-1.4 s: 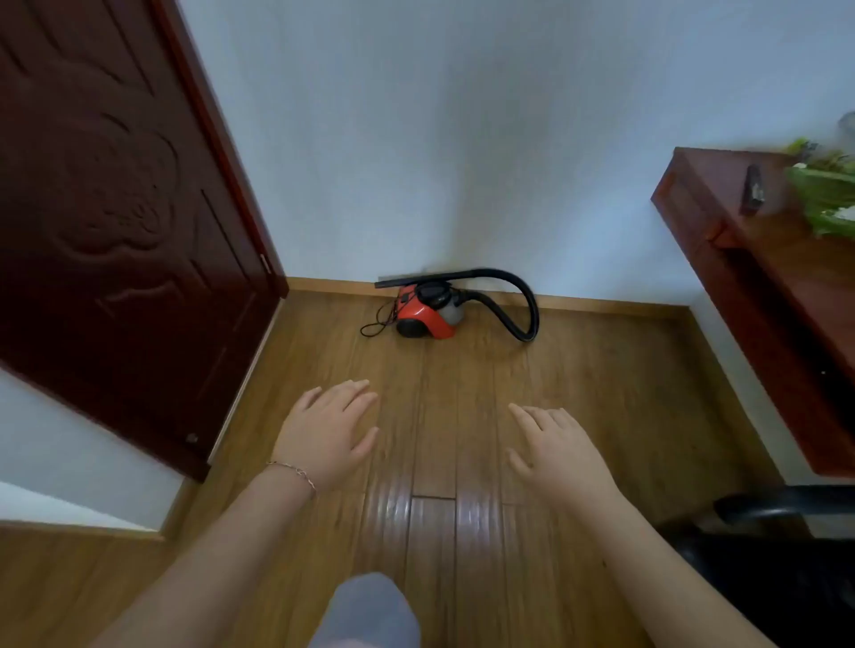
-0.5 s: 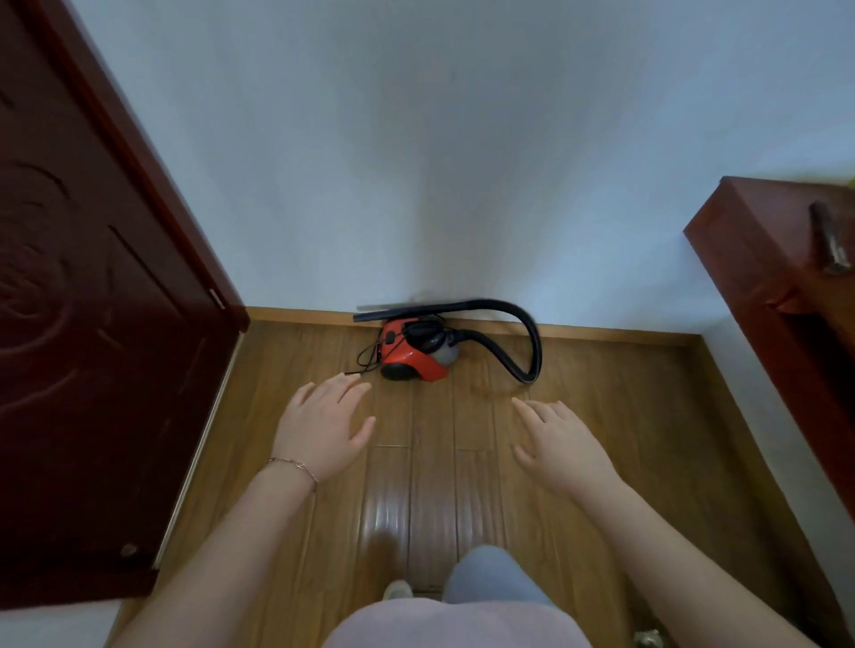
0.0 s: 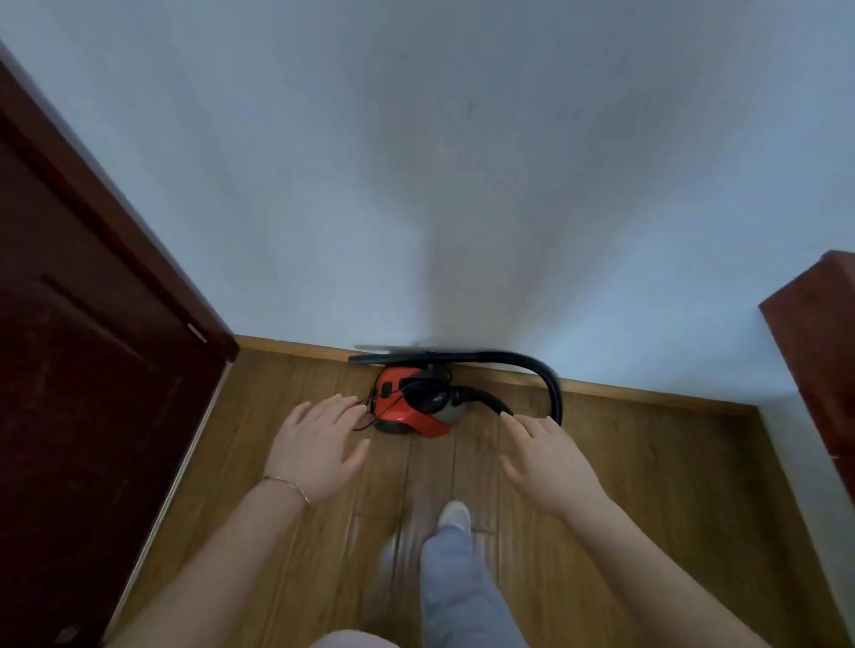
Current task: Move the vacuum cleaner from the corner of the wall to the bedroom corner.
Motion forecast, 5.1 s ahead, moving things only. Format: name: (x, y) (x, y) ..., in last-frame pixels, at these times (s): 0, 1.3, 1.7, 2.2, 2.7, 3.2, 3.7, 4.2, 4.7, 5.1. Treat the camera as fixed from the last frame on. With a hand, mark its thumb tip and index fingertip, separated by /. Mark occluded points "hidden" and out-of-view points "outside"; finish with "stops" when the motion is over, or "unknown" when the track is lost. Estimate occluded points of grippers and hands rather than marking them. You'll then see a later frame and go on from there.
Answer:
red and black vacuum cleaner: (417, 399) (417, 399) (413, 398) (406, 406) (347, 372) (287, 389) (261, 517) outside outside outside
black vacuum wand with hose: (427, 357) (413, 357) (412, 361) (399, 349) (337, 300) (241, 297) (158, 470) outside hidden hidden
black power plug with cord: hidden (453, 379) (453, 384) (453, 391) (412, 342) (368, 342) (360, 416) outside outside hidden
left hand: (370, 434)/(369, 402) (422, 387)/(426, 395) (422, 379)/(428, 376) (410, 383)/(417, 379) (347, 334)/(358, 332) (272, 338)/(281, 338) (206, 480)/(224, 471) outside unknown
right hand: (498, 448)/(502, 403) (436, 361)/(435, 349) (437, 365)/(438, 355) (428, 356)/(427, 345) (389, 308)/(386, 297) (317, 295)/(308, 283) (248, 410)/(213, 396) outside outside unknown

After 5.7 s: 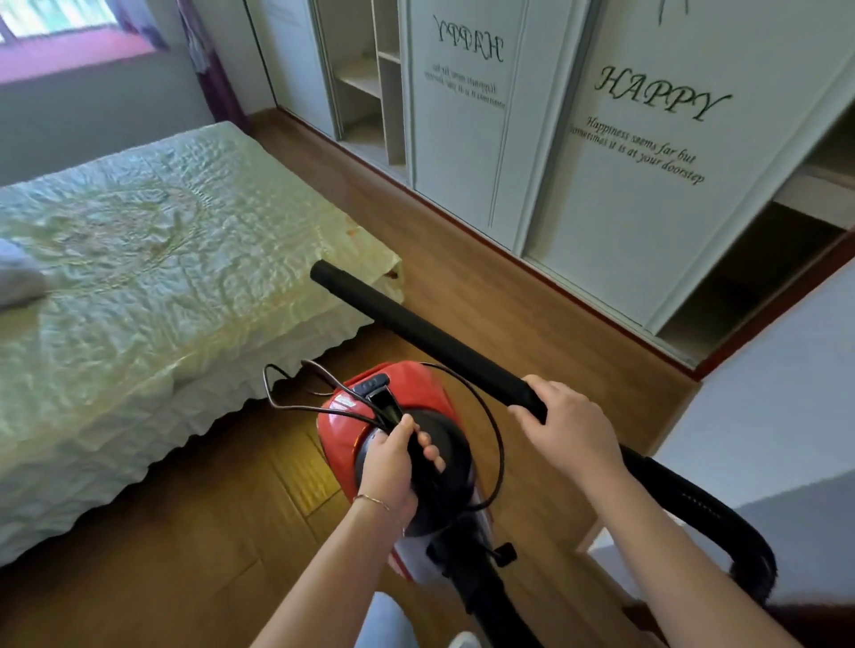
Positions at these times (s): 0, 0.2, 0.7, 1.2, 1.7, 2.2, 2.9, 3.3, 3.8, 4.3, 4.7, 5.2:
red and black vacuum cleaner: (405, 461) (404, 396) (404, 227) (451, 170) (445, 119) (398, 73) (347, 47) (313, 45) (270, 25) (249, 12) (227, 10) (176, 2)
black vacuum wand with hose: (448, 350) (435, 305) (434, 191) (468, 132) (455, 89) (394, 45) (334, 19) (297, 25) (259, 14) outside (214, 1) outside
black power plug with cord: (504, 554) (485, 465) (448, 269) (488, 196) (483, 136) (432, 85) (379, 55) (344, 50) (297, 28) (276, 17) (255, 11) (203, 1)
left hand: (413, 416)/(419, 426) (413, 353)/(417, 355) (421, 204)/(422, 208) (455, 150)/(456, 154) (446, 103)/(448, 105) (395, 62)/(398, 61) (340, 38)/(342, 37) (305, 38)/(308, 36) (266, 16)/(267, 15) (243, 9)/(245, 6) (220, 6)/(222, 2) outside
right hand: (510, 401)/(519, 374) (485, 341)/(492, 323) (464, 213)/(475, 206) (493, 147)/(501, 144) (479, 99)/(482, 99) (416, 52)/(419, 54) (354, 26)/(356, 30) (316, 29)/(318, 33) (278, 17)/(281, 19) (255, 1)/(258, 4) (231, 3)/(232, 5) outside

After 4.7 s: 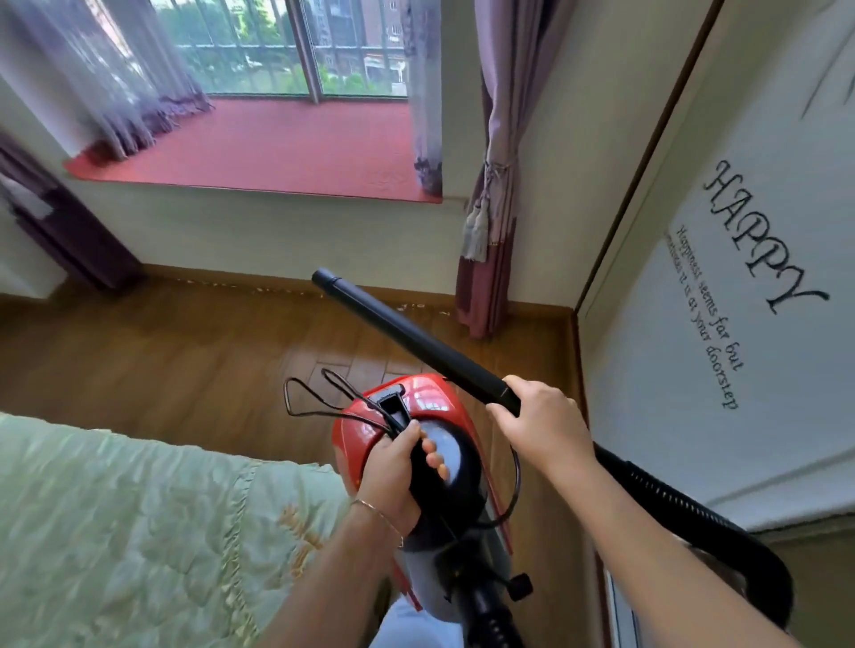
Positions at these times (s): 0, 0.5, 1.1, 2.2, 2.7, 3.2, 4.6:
red and black vacuum cleaner: (421, 474) (342, 284) (288, 196) (50, 180) outside outside outside
black vacuum wand with hose: (438, 354) (343, 234) (276, 170) (32, 171) outside outside outside
black power plug with cord: (518, 587) (430, 360) (363, 235) (135, 197) (43, 174) outside outside
left hand: (421, 420)/(425, 432) (351, 257)/(353, 259) (273, 190)/(279, 187) (40, 181)/(41, 174) outside outside outside
right hand: (487, 397)/(496, 380) (387, 251)/(393, 244) (313, 169)/(317, 167) (69, 160)/(70, 159) outside outside outside

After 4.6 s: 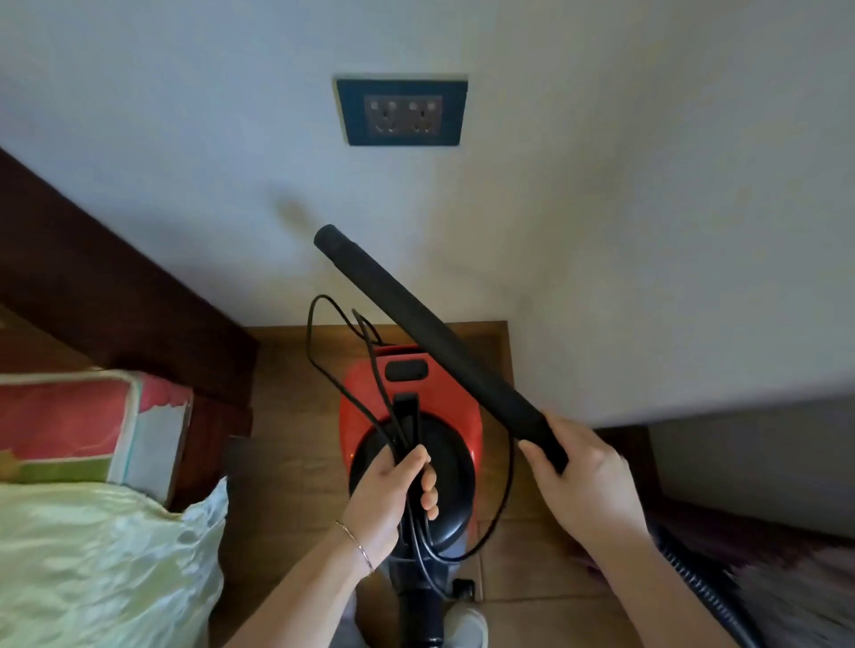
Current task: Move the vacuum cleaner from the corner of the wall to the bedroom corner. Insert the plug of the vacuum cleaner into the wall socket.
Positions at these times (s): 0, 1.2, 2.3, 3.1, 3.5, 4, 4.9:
red and black vacuum cleaner: (412, 454) (381, 424) stops
black vacuum wand with hose: (454, 354) (457, 414) (475, 424) stops
black power plug with cord: (462, 589) (409, 499) hidden (408, 502) (408, 502) (382, 446) (285, 233)
left hand: (424, 448)/(424, 458) (388, 420)/(390, 430) (345, 500)/(352, 486) (357, 565)/(375, 525) (368, 494)/(384, 490) (373, 465)/(379, 472) (288, 463)/(318, 463)
right hand: (523, 446)/(530, 416) (479, 455)/(491, 444) (390, 499)/(388, 476) (464, 572)/(466, 549) (403, 528)/(406, 516) (397, 499)/(396, 498) (306, 277)/(287, 296)

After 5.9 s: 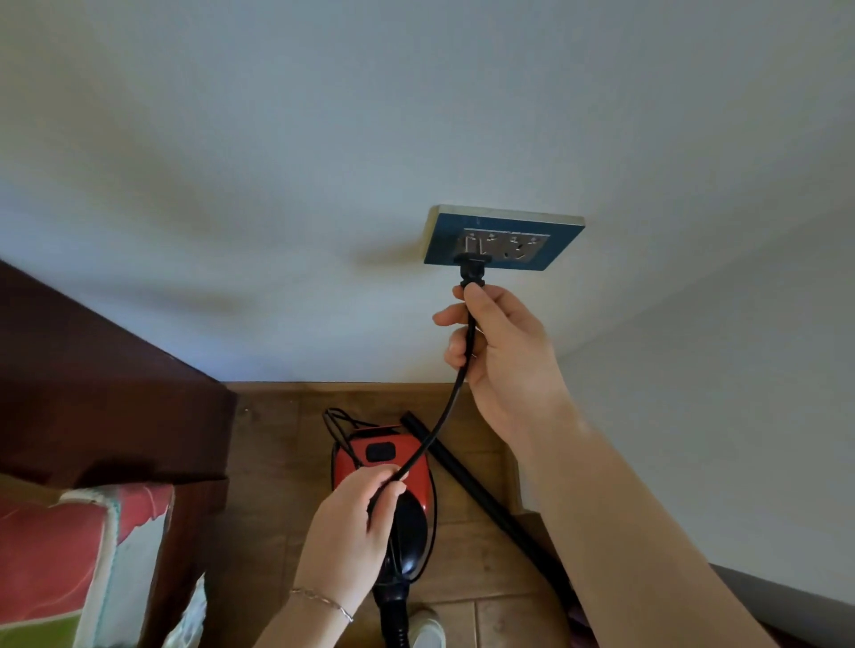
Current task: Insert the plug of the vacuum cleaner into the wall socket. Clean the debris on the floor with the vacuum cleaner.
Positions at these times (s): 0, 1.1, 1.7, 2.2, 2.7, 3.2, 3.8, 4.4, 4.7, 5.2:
black power plug with cord: (472, 269) (480, 260) (482, 247) (484, 247) (484, 235) (481, 228) (472, 218) hidden hidden hidden
left hand: (401, 478)/(410, 465) (455, 524)/(472, 532) (465, 535)/(487, 564) (470, 534)/(483, 577) (478, 513)/(499, 555) (429, 493)/(441, 490) (386, 485)/(382, 461) (464, 533)/(469, 519) (465, 519)/(466, 508) (448, 515)/(446, 509)
right hand: (467, 285)/(449, 289) (474, 280)/(457, 282) (475, 269)/(454, 276) (472, 267)/(456, 275) (471, 251)/(457, 259) (476, 248)/(459, 250) (484, 473)/(471, 462) (476, 528)/(473, 518) (471, 489)/(476, 477) (474, 491)/(488, 477)

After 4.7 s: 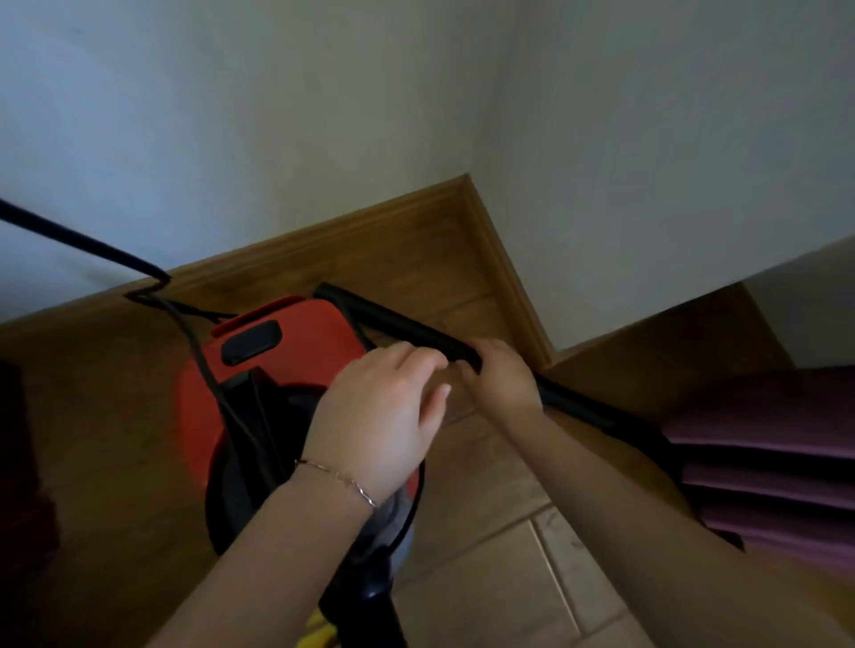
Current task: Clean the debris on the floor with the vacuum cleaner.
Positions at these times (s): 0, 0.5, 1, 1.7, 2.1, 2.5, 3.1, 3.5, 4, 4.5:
black vacuum wand with hose: (461, 353) (401, 346) hidden hidden hidden hidden hidden hidden hidden hidden
left hand: (444, 391)/(442, 374) (399, 396)/(399, 390) (308, 389)/(299, 363) (368, 394)/(269, 327) (368, 385)/(284, 345) (353, 375)/(286, 332) (555, 459)/(424, 435) outside/(585, 583) outside unknown
right hand: (459, 355)/(463, 337) (464, 355)/(481, 326) (527, 431)/(548, 355) (481, 467)/(492, 393) (485, 459)/(501, 385) (526, 458)/(538, 379) outside/(678, 550) outside unknown

